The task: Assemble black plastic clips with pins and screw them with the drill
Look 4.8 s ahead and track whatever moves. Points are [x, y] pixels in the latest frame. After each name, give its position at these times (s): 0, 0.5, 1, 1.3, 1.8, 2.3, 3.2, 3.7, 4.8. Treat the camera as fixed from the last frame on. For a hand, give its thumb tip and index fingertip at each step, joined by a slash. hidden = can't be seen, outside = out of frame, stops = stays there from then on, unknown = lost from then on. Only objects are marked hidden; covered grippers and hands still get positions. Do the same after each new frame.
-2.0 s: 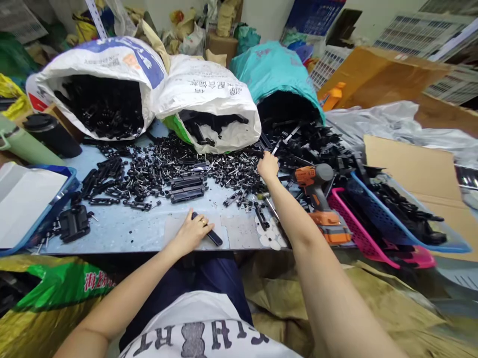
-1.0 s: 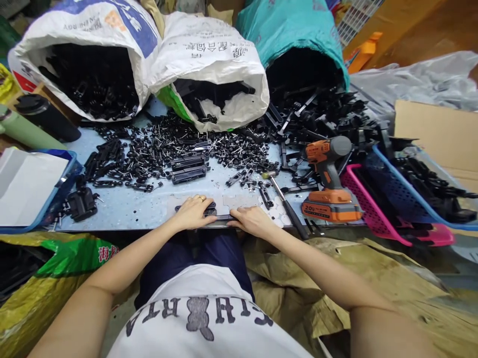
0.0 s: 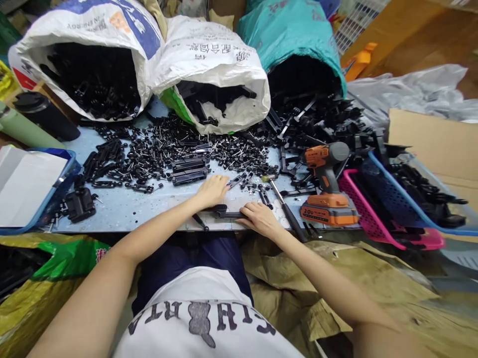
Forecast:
black plastic clip body: [211, 208] [211, 208] [208, 208] [209, 208] [210, 207] [211, 210] [203, 238] [200, 215] [193, 185]
long black plastic clip arm: [235, 215] [236, 219] [236, 219] [236, 219] [236, 219] [235, 219] [212, 244] [226, 212] hidden
left hand: [227, 187]/[228, 181] [221, 168]/[226, 167] [184, 202]/[190, 204] [180, 205]/[188, 206] [194, 211]/[195, 204] [225, 224]/[221, 210] [195, 219]/[193, 233] [197, 205]/[188, 212] [206, 200]/[206, 180]
right hand: [236, 222]/[241, 216] [250, 162]/[249, 158] [230, 206]/[232, 205] [227, 208]/[230, 208] [227, 211]/[227, 206] [230, 225]/[226, 212] [221, 225]/[220, 239] [201, 226]/[204, 210] [255, 123]/[272, 120]

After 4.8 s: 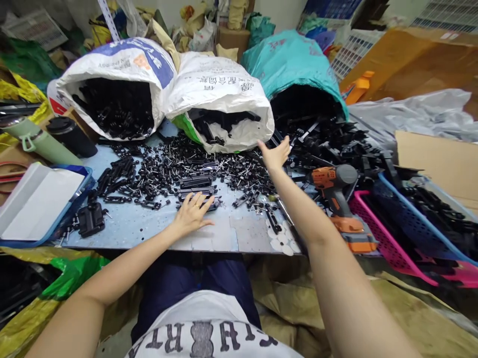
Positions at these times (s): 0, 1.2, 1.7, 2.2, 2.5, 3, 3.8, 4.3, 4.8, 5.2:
white woven sack with green lining: [218, 99] [222, 89] [217, 90] [215, 101] stops
black plastic clip body: hidden hidden hidden hidden hidden hidden [229, 228] [216, 227] [216, 226] [222, 229]
short black plastic link: hidden hidden hidden hidden hidden hidden [165, 210] [186, 219] [199, 222] [205, 223]
left hand: [213, 219]/[213, 199] [209, 101]/[211, 108] [208, 100]/[211, 97] [221, 178]/[218, 165] [204, 215]/[205, 200] [197, 204]/[199, 190] [165, 218]/[166, 209] [186, 222]/[188, 218] [199, 226]/[202, 214] [203, 228]/[208, 215]

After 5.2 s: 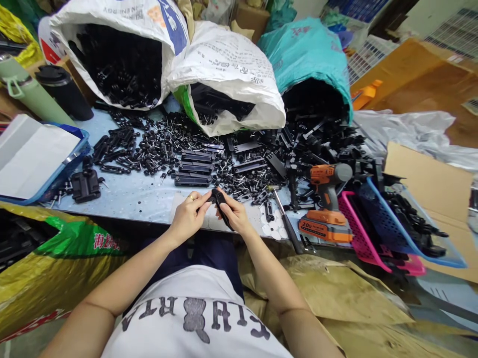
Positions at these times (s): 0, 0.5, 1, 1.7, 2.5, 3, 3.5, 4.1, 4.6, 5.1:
black plastic clip body: [223, 208] [218, 204] [216, 212] [195, 204] [193, 207] [194, 207] [197, 209] [199, 208] [203, 209] [198, 209]
short black plastic link: [210, 199] [214, 198] [206, 212] hidden hidden hidden [192, 218] [196, 218] [197, 218] hidden
long black plastic clip arm: hidden hidden hidden [240, 193] [225, 216] [224, 214] [225, 216] [225, 216] [224, 215] [232, 216]
left hand: [208, 203]/[213, 192] [212, 200]/[216, 186] [204, 207]/[207, 193] [209, 209]/[213, 202] [217, 224]/[213, 202] [219, 225]/[213, 210] [171, 184]/[169, 180] [182, 211]/[184, 205] [191, 213]/[194, 206] [213, 223]/[210, 209]
right hand: [221, 205]/[216, 188] [218, 207]/[219, 188] [242, 178]/[242, 167] [250, 199]/[247, 191] [224, 220]/[228, 216] [224, 220]/[229, 217] [218, 185]/[215, 180] [222, 199]/[219, 198] [220, 209]/[217, 212] [219, 221]/[215, 207]

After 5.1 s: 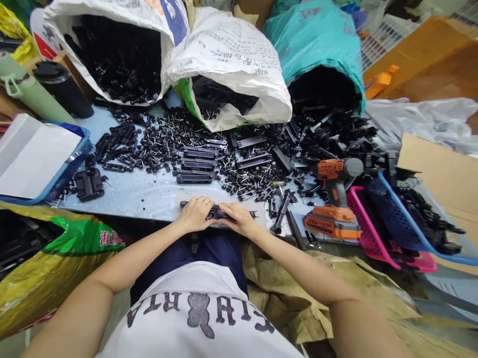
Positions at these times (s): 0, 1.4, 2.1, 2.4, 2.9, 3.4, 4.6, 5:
black plastic clip body: [202, 207] [213, 261] [227, 308] [198, 209] [191, 194] [188, 179] stops
long black plastic clip arm: [236, 214] [235, 271] [252, 311] hidden hidden hidden hidden hidden
left hand: [217, 220]/[214, 206] [207, 242]/[205, 258] [202, 290]/[221, 282] [216, 242]/[217, 210] [201, 207]/[205, 190] [198, 186]/[198, 168] [185, 193]/[189, 189] [198, 205]/[197, 205]
right hand: [223, 219]/[219, 205] [235, 244]/[238, 250] [236, 284]/[221, 276] [196, 189]/[192, 180] [190, 161]/[193, 154] [203, 109]/[203, 104] [222, 194]/[219, 188] [223, 197]/[221, 186]

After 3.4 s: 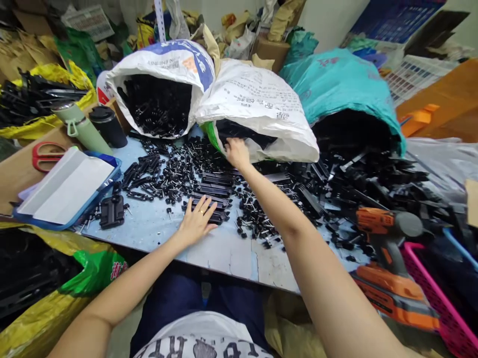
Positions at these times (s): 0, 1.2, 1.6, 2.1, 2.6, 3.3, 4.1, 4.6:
black plastic clip body: hidden [236, 236] [244, 231] [244, 251] [243, 258] [243, 251] [239, 251] [238, 252]
short black plastic link: hidden hidden [213, 245] [216, 238] [221, 236] [226, 240] [232, 239] hidden
left hand: [216, 225]/[217, 205] [203, 234]/[207, 228] [215, 247]/[214, 247] [217, 248]/[218, 232] [220, 246]/[223, 234] [228, 250]/[231, 237] [233, 248]/[239, 235] [231, 252]/[243, 253]
right hand: [226, 146]/[226, 141] [242, 237]/[238, 229] [243, 241]/[241, 227] [245, 265]/[239, 242] [254, 261]/[245, 251] [244, 246]/[239, 229] [239, 259]/[236, 235] [318, 231]/[320, 228]

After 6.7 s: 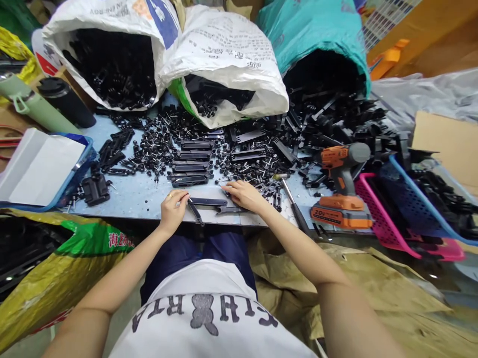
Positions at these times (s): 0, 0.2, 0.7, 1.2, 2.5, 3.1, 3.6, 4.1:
black plastic clip body: [208, 202] [209, 202] [209, 203] [207, 203] [194, 210] [218, 232] [210, 222] [182, 195]
long black plastic clip arm: [233, 209] [233, 209] [233, 209] [240, 208] [241, 216] [235, 239] [229, 231] hidden
left hand: [187, 197]/[189, 194] [190, 199]/[193, 195] [193, 203]/[196, 200] [226, 218]/[221, 200] [198, 214]/[193, 218] [221, 223]/[210, 221] [213, 247]/[216, 214] [212, 155]/[201, 145]
right hand: [232, 195]/[222, 188] [228, 195]/[223, 193] [225, 194]/[223, 189] [225, 214]/[222, 202] [190, 211]/[185, 200] [243, 233]/[250, 228] [241, 205]/[245, 191] unknown

